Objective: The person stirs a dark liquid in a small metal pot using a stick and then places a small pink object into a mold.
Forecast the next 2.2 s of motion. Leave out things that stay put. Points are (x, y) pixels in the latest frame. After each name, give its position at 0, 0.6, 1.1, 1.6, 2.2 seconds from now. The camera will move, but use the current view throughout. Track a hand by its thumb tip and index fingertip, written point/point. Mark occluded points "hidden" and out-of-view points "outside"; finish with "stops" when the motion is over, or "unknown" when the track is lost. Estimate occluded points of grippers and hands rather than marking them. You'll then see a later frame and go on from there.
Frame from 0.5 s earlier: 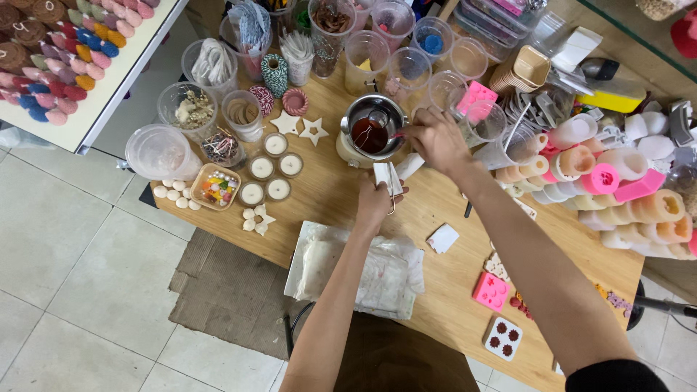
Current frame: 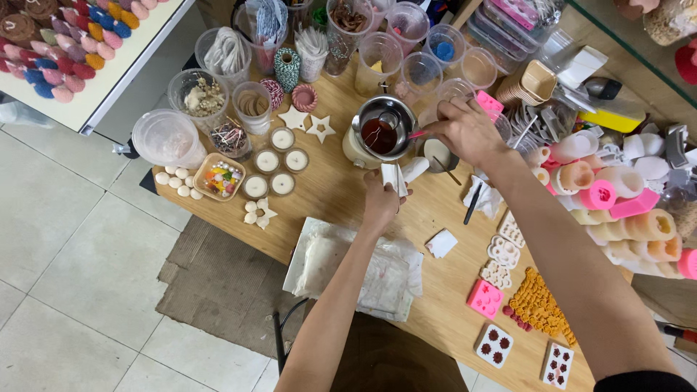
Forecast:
pink stirring stick: (420, 133) (417, 114) (428, 114) (441, 124) (437, 131)
right hand: (437, 138)/(424, 132) (418, 116)/(421, 112) (424, 118)/(435, 113) (441, 125)/(443, 121) (437, 131)/(437, 127)

